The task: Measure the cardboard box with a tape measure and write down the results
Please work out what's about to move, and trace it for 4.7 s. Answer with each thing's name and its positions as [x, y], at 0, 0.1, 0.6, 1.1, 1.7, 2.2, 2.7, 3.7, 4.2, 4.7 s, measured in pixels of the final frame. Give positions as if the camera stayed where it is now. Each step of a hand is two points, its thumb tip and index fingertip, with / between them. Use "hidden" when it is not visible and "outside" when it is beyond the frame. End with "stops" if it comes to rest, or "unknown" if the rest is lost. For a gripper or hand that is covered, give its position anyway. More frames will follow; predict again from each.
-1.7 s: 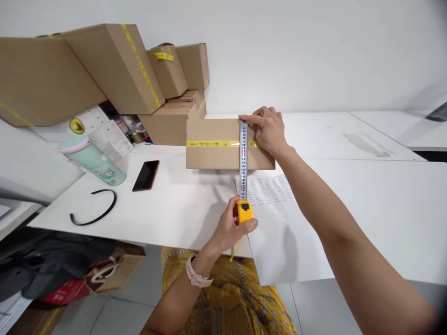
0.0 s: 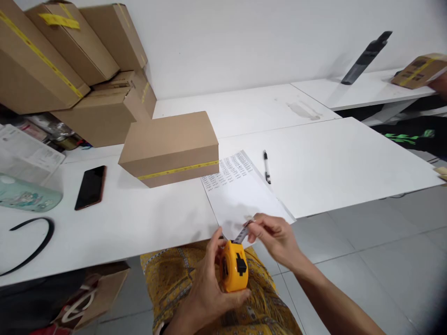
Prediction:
yellow tape measure: [235, 266] [230, 260] [176, 204] [170, 200] stops
pen with black cap: [266, 167] [266, 167] [268, 167] [289, 155] [277, 161] [278, 159] [283, 156] [274, 159] stops
left hand: [243, 290]/[219, 230] [240, 282]/[213, 226] [181, 208]/[173, 189] [230, 205]/[229, 192] [268, 206]/[256, 182] stops
right hand: [248, 227]/[248, 238] [237, 236]/[237, 244] [264, 163]/[267, 160] [276, 153]/[277, 153] [251, 160]/[255, 164] [254, 162]/[258, 165] [258, 156]/[264, 162] [252, 166]/[258, 170] stops

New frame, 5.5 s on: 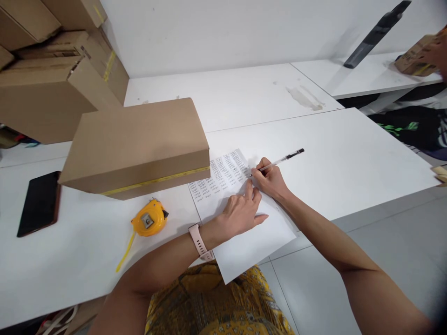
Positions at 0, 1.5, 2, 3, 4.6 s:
pen with black cap: [277, 162] [280, 161] [280, 162] [290, 162] [272, 185]
left hand: [267, 214]/[255, 189] [266, 215]/[255, 192] [266, 215]/[255, 193] [266, 215]/[254, 191] [112, 294]/[100, 278]
right hand: [252, 171]/[258, 174] [254, 169]/[261, 173] [254, 169]/[262, 173] [262, 160]/[266, 164] [275, 162]/[269, 152]

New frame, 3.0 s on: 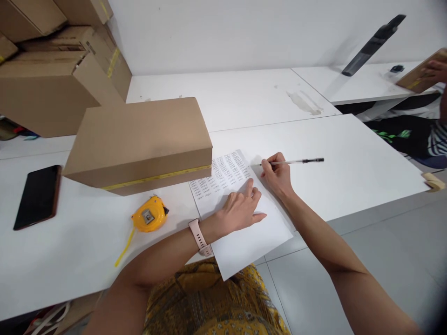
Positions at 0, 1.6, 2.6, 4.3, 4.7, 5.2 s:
yellow tape measure: [149, 215] [149, 215] outside [62, 169] [77, 169] [91, 167]
pen with black cap: [291, 162] [269, 196] stops
left hand: [264, 215]/[253, 190] [114, 285]/[103, 268] outside [81, 150]/[103, 162] [84, 155]/[103, 170] [89, 155]/[119, 162]
right hand: [262, 160]/[266, 165] [274, 163]/[269, 153] [225, 126]/[218, 117] [290, 138]/[292, 156] [257, 148]/[268, 165] [255, 148]/[259, 165]

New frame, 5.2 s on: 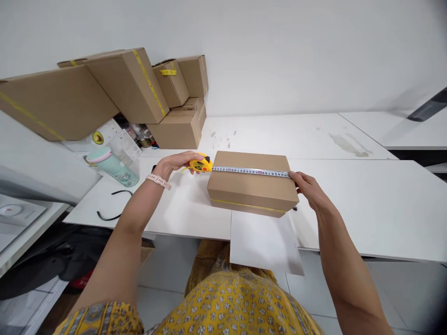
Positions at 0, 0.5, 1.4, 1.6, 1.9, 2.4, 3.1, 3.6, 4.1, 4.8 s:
cardboard box with yellow tape stripe: [252, 182] [252, 182] [252, 182] [252, 182] [252, 182] [252, 182] [256, 173] [254, 173] [254, 173] [254, 169]
yellow tape measure: [200, 165] [200, 165] [251, 219] [250, 218] [258, 222] [197, 211] [215, 202] [247, 234] [252, 236] [230, 235]
right hand: [288, 171]/[290, 184] [287, 171]/[289, 181] [256, 150]/[261, 155] [257, 150]/[261, 155] [258, 152]/[261, 155] [326, 168]/[313, 171] [290, 150]/[284, 152] [281, 153]/[278, 153] [279, 157]/[262, 147] [281, 152]/[274, 135]

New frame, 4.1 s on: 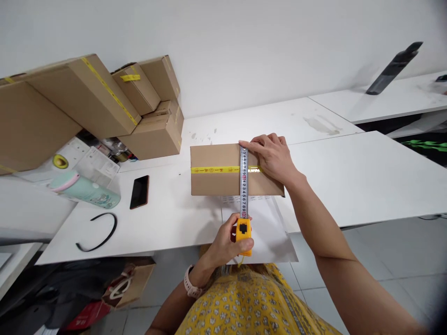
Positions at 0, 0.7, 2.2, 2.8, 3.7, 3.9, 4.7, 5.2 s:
cardboard box with yellow tape stripe: [235, 170] [235, 167] [230, 160] stops
yellow tape measure: [244, 235] [219, 241] [228, 252] [233, 240] [195, 207] stops
pen with black cap: [282, 195] [282, 195] [282, 195] [282, 195] [297, 183] [315, 194] [259, 224] [292, 198]
white paper sheet with handwritten notes: [263, 228] [263, 228] [263, 228] [263, 228] [263, 228] [263, 228] [259, 206] [259, 212]
left hand: [254, 242]/[251, 220] [230, 253]/[236, 223] [233, 269]/[237, 239] [240, 256]/[232, 215] [238, 247]/[235, 215] [245, 245]/[240, 214] [246, 231]/[240, 211] [245, 230]/[239, 212]
right hand: [257, 150]/[239, 143] [257, 145]/[247, 129] [304, 182]/[291, 173] [255, 216]/[250, 211] [296, 184]/[294, 174] [311, 201]/[314, 186] [245, 213]/[243, 216] [269, 192]/[269, 195]

